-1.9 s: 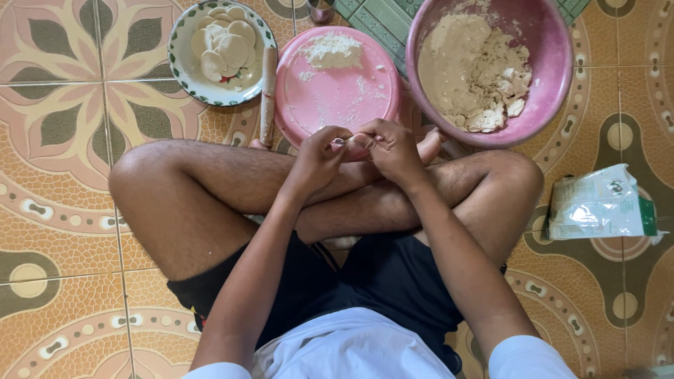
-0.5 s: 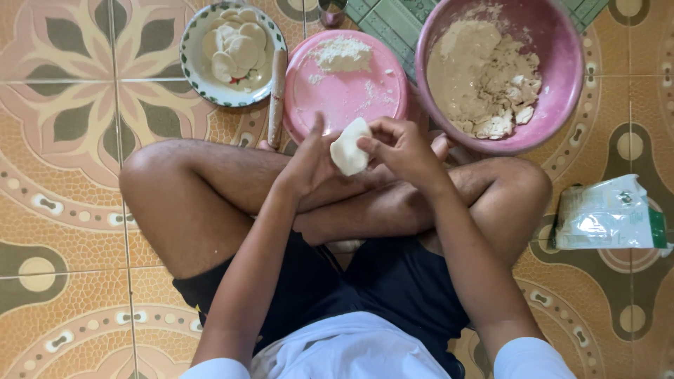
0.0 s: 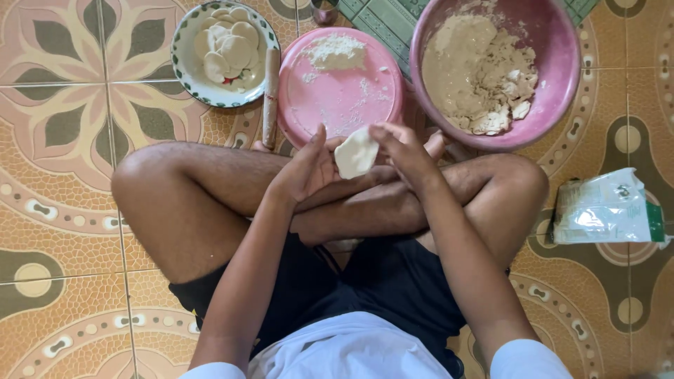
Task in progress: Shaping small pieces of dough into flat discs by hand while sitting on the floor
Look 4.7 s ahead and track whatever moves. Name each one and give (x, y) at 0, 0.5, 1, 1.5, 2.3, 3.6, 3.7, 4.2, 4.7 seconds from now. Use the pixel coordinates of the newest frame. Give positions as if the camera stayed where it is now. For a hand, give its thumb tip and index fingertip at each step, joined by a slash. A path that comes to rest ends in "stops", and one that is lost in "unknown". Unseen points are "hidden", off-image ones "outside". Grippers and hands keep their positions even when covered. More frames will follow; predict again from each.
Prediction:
small white dough disc: (356, 153) (355, 149) (347, 147) (345, 142) (353, 136) (362, 138) (357, 139) (352, 134) (360, 138)
left hand: (319, 123)/(361, 140) (352, 148)/(351, 141) (339, 128)/(349, 137) (346, 142)/(345, 128) (351, 139)/(349, 130) (349, 136)/(348, 123) (353, 139)/(355, 135) (356, 144)/(350, 131) (358, 144)/(357, 136)
right hand: (372, 127)/(367, 125) (364, 140)/(369, 127) (353, 150)/(354, 127) (357, 151)/(354, 142) (356, 143)/(359, 147) (358, 139)/(366, 143) (356, 139)/(363, 142) (358, 146)/(359, 131) (367, 135)/(371, 134)

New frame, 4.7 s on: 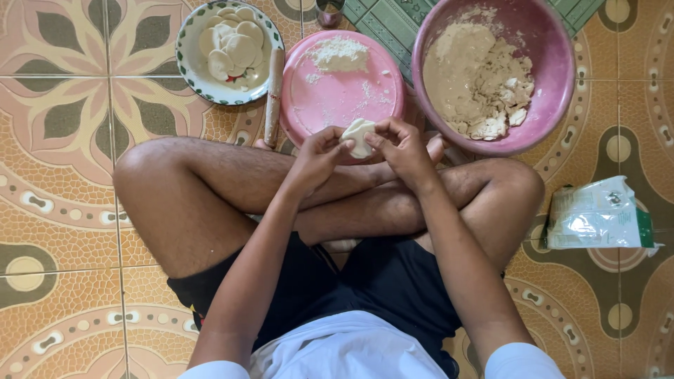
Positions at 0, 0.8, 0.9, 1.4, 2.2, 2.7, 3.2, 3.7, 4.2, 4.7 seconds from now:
left hand: (357, 143)/(356, 135) (358, 152)/(358, 144) (356, 148)/(357, 144) (357, 151)/(354, 143) (357, 151)/(355, 145) (354, 156)/(354, 149) (355, 146)/(349, 130) (348, 143)/(346, 135) (355, 143)/(351, 135) (350, 139)/(350, 134)
right hand: (366, 134)/(370, 133) (359, 139)/(359, 140) (357, 142)/(358, 143) (356, 151)/(359, 137) (357, 139)/(358, 128) (357, 143)/(360, 130) (359, 140)/(367, 135) (352, 153)/(359, 132) (357, 146)/(360, 143) (360, 148)/(361, 143)

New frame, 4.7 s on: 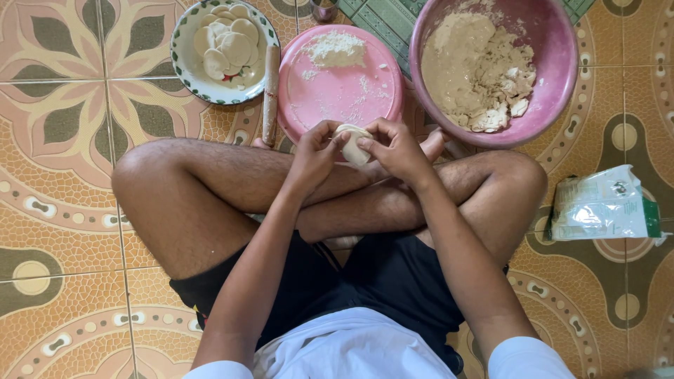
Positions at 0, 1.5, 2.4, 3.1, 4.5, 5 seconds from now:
small white dough disc: (354, 144) (363, 137) (343, 144) (321, 152) (329, 120) (333, 127)
left hand: (350, 134)/(350, 130) (346, 130)/(345, 117) (323, 116)/(338, 101) (278, 106)/(346, 116) (283, 87)/(341, 88) (278, 90)/(354, 91)
right hand: (360, 143)/(361, 138) (368, 135)/(369, 129) (358, 145)/(361, 139) (391, 117)/(391, 108) (353, 95)/(355, 98) (337, 116)/(343, 115)

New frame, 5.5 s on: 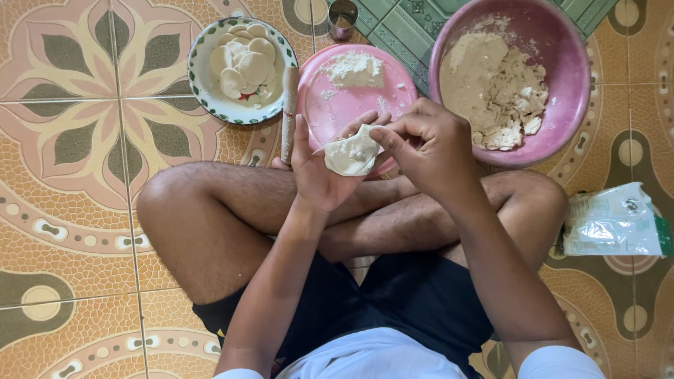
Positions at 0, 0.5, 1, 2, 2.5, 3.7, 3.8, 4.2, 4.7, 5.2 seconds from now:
small white dough disc: (353, 153) (346, 147) (343, 145) (345, 146) (343, 143) (355, 155) (360, 158) stops
left hand: (288, 114)/(373, 111) (292, 119)/(357, 107) (284, 117)/(355, 106) (291, 117)/(357, 108) (286, 117)/(349, 106) (302, 115)/(361, 103) (309, 122)/(360, 111) (311, 119)/(364, 113) (311, 120)/(367, 112) (323, 121)/(373, 110)
right hand: (377, 131)/(379, 136) (320, 192)/(336, 139) (351, 184)/(359, 135) (324, 210)/(328, 158) (335, 196)/(345, 146) (348, 178)/(360, 129) (356, 165)/(383, 114) (369, 161)/(372, 146) (364, 159)/(371, 147) (366, 156)/(372, 147)

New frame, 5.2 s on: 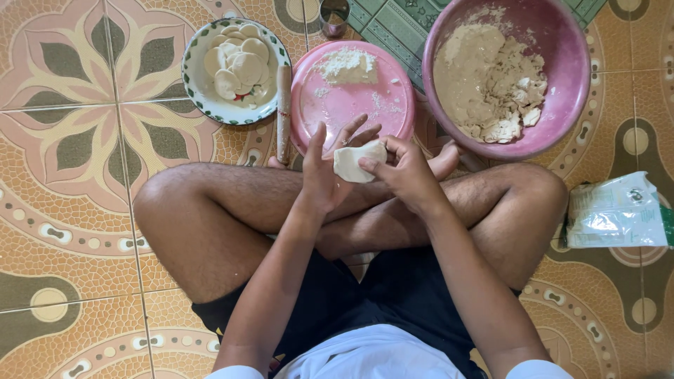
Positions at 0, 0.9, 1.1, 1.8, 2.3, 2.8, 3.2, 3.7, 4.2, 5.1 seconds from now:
small white dough disc: (358, 162) (367, 134) (350, 146) (340, 146) (341, 142) (342, 147) (349, 153) (346, 148) (349, 148) (346, 139)
left hand: (315, 125)/(366, 112) (305, 126)/(355, 117) (302, 126)/(363, 118) (306, 121)/(342, 125) (306, 122)/(345, 118) (299, 129)/(348, 121) (302, 133)/(355, 127) (304, 129)/(357, 122) (275, 118)/(356, 114) (277, 113)/(339, 104)
right hand: (360, 157)/(366, 148) (377, 151)/(373, 129) (351, 167)/(358, 158) (364, 86)/(368, 74) (355, 75)/(358, 74) (367, 118)/(374, 120) (368, 132)/(375, 132) (351, 153)/(355, 151) (356, 158)/(365, 152) (337, 190)/(343, 145)

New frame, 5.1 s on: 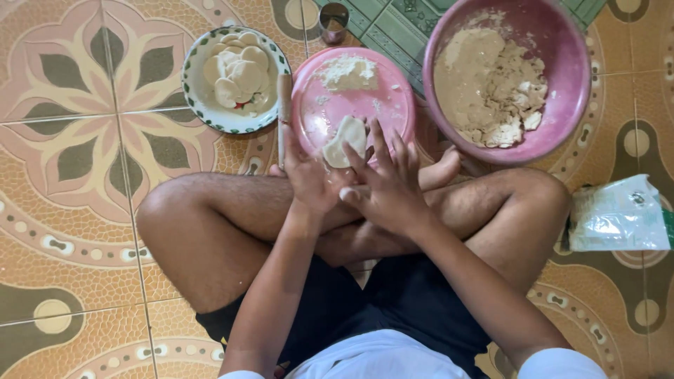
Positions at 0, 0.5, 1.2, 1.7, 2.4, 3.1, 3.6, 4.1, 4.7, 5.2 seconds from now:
small white dough disc: (345, 143) (353, 154) (344, 148) (354, 150) (347, 151) (357, 154) (347, 143) (366, 169) (337, 136) (314, 118)
left hand: (276, 118)/(337, 108) (292, 128)/(358, 122) (278, 124)/(344, 126) (350, 164)/(319, 122) (279, 124)/(350, 124) (319, 124)/(356, 124) (324, 129)/(348, 132) (356, 162)/(352, 167) (339, 140)/(335, 125) (317, 126)/(316, 115)
right hand: (337, 193)/(343, 149) (352, 173)/(360, 127) (334, 197)/(341, 151) (340, 175)/(350, 128) (350, 166)/(360, 118) (366, 145)/(365, 144) (359, 157)/(365, 162) (379, 160)/(381, 162) (372, 103)/(372, 98) (365, 77)/(367, 79)

